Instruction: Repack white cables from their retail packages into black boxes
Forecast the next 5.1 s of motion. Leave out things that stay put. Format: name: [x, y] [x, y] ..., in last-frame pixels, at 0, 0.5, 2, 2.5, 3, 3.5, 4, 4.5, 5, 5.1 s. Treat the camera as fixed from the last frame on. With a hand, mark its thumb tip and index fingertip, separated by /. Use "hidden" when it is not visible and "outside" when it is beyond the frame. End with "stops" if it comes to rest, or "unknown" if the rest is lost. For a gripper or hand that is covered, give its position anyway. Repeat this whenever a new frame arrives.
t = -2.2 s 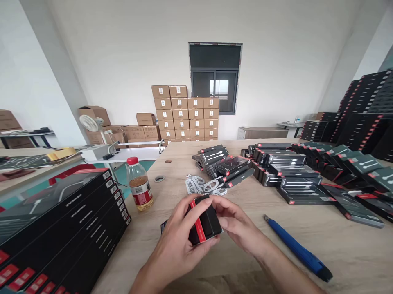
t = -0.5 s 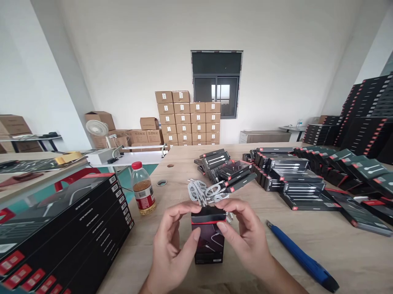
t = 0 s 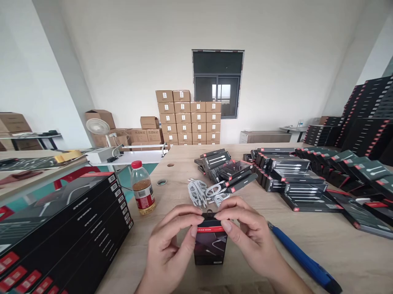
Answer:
black and red cable box: [210, 239] [210, 239] [24, 208] [27, 204] [31, 208] stops
black and red cable box: [234, 170] [234, 170] [234, 170] [234, 170] [234, 170] [240, 176] [209, 191] [191, 210] [190, 206] [182, 209]
blue utility knife: [305, 259] [305, 259] [305, 259] [305, 259] [305, 259] [305, 259] [305, 259] [305, 259] [246, 221] [193, 222]
left hand: [195, 227]/[206, 224] [194, 227]/[205, 224] [53, 211]/[62, 183] [61, 210]/[73, 186] [191, 179]/[183, 164] [241, 179]/[237, 181] [206, 205]/[203, 209] [178, 197]/[194, 194] [170, 198]/[187, 198] [168, 199]/[182, 197]
right hand: [223, 222]/[216, 220] [224, 222]/[216, 222] [213, 226]/[206, 210] [210, 235]/[200, 227] [210, 229]/[203, 230] [207, 217]/[206, 219] [219, 202]/[213, 197] [226, 215]/[230, 227] [239, 221]/[235, 209] [209, 222]/[202, 207]

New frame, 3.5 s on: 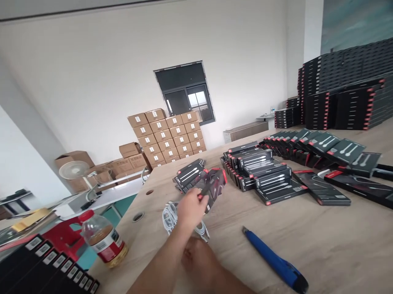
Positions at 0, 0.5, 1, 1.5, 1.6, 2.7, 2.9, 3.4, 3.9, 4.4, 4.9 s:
black and red cable box: [212, 189] [178, 219] [162, 249] [161, 244] [153, 251] [154, 249] [154, 249] [167, 247] [184, 260] [152, 243] [153, 240]
blue utility knife: [275, 261] [275, 261] [275, 261] [201, 252] [132, 284] [146, 288] [144, 289] [147, 273] [149, 257] [150, 274] outside
left hand: [206, 196]/[202, 200] [163, 245]/[166, 249] [133, 246]/[154, 233] [124, 251]/[146, 241] [122, 252]/[141, 242] [125, 251]/[144, 240] [126, 251]/[143, 241] [139, 244]/[159, 239] [158, 243]/[181, 252] [136, 259]/[144, 241] [146, 265]/[148, 239]
right hand: [176, 253]/[176, 256] [177, 237]/[179, 227] [188, 247]/[197, 259] [200, 252]/[199, 235] [165, 267]/[156, 251] [174, 277]/[165, 263] [174, 277]/[165, 263] [177, 262]/[169, 249] [183, 246]/[177, 230] [177, 262]/[173, 249] [166, 279]/[167, 273]

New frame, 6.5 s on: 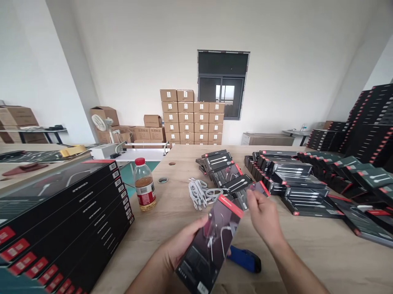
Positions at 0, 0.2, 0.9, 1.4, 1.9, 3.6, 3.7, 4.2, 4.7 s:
black and red cable box: [210, 245] [214, 245] [213, 236] [204, 226] [183, 213] [199, 214] [193, 213] [189, 217] [193, 224]
clear plastic wrap: [243, 194] [246, 193] [234, 234] [224, 244] [230, 210] hidden hidden hidden hidden
left hand: [208, 212]/[226, 226] [209, 246]/[230, 237] [214, 216]/[222, 212] [209, 208]/[214, 218] [179, 204]/[192, 190] [214, 224]/[205, 193] [212, 224]/[207, 196] [208, 231]/[216, 202] [214, 238]/[223, 211]
right hand: [246, 191]/[253, 209] [257, 185]/[262, 201] [228, 207]/[227, 227] [213, 224]/[224, 244] [257, 189]/[263, 206] unknown

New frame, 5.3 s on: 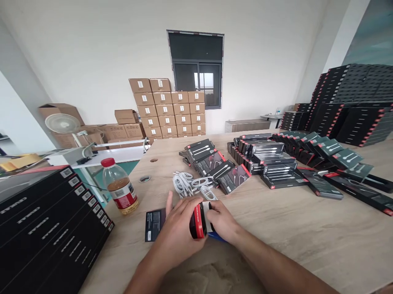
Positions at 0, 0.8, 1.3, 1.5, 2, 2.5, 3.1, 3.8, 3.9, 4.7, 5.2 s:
black and red cable box: [178, 222] [168, 222] [157, 229] [157, 230] [155, 235] [151, 237] [171, 223] [175, 207] [167, 211] [181, 217] [180, 223]
coiled white cable: hidden hidden [197, 205] [199, 208] [204, 191] hidden hidden hidden hidden hidden hidden
left hand: [199, 228]/[205, 201] [191, 217]/[195, 196] [183, 219]/[187, 193] [186, 221]/[190, 195] [183, 227]/[187, 203] [181, 223]/[181, 196] [191, 220]/[189, 187] [189, 209]/[173, 201] [182, 203]/[162, 197] [176, 204]/[173, 196] [166, 208]/[167, 197]
right hand: [206, 215]/[206, 216] [194, 212]/[196, 210] [214, 190]/[215, 183] [208, 202]/[205, 200] [216, 183]/[214, 185] [215, 184]/[208, 182] [198, 204]/[191, 196] [202, 198]/[197, 186] [200, 204]/[197, 189] [197, 217]/[192, 195] [195, 214]/[194, 194]

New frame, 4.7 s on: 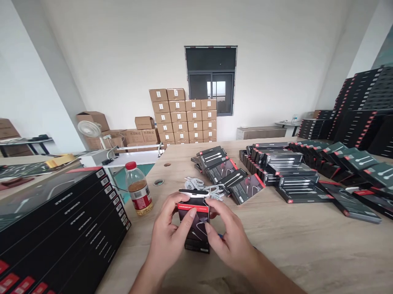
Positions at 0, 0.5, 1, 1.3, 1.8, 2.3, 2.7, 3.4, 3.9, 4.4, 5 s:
black and red cable box: [195, 222] [195, 228] [194, 232] [194, 232] [203, 215] [1, 198] [3, 196] [7, 194] [6, 193] [19, 187] [18, 196]
blue utility knife: [222, 238] [222, 238] [222, 238] [222, 238] [222, 238] [236, 255] [242, 253] [241, 251] [240, 251] [244, 230] [278, 183]
left hand: [190, 209]/[187, 200] [182, 212]/[183, 201] [179, 214]/[188, 212] [179, 216]/[189, 217] [203, 243]/[194, 194] [53, 190]/[56, 175] [49, 201]/[61, 172] [52, 200]/[65, 175] [55, 198]/[65, 174] [67, 184]/[57, 158] [253, 204]/[248, 178]
right hand: [210, 224]/[206, 201] [209, 220]/[208, 200] [209, 214]/[199, 212] [206, 219]/[197, 216] [219, 204]/[217, 201] [234, 257]/[228, 246] [239, 250]/[229, 245] [236, 248]/[228, 243] [236, 248]/[227, 242] [228, 226]/[226, 224] [273, 179]/[268, 182]

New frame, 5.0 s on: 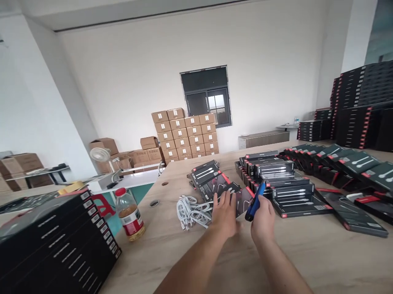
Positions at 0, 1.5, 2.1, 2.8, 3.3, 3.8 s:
black and red cable box: [238, 201] [171, 226] [181, 236] [174, 231] stops
blue utility knife: [255, 201] hidden [172, 254] [174, 256] stops
left hand: [243, 223]/[238, 193] [161, 222]/[169, 225] [174, 233]/[181, 229] [157, 221]/[177, 222] stops

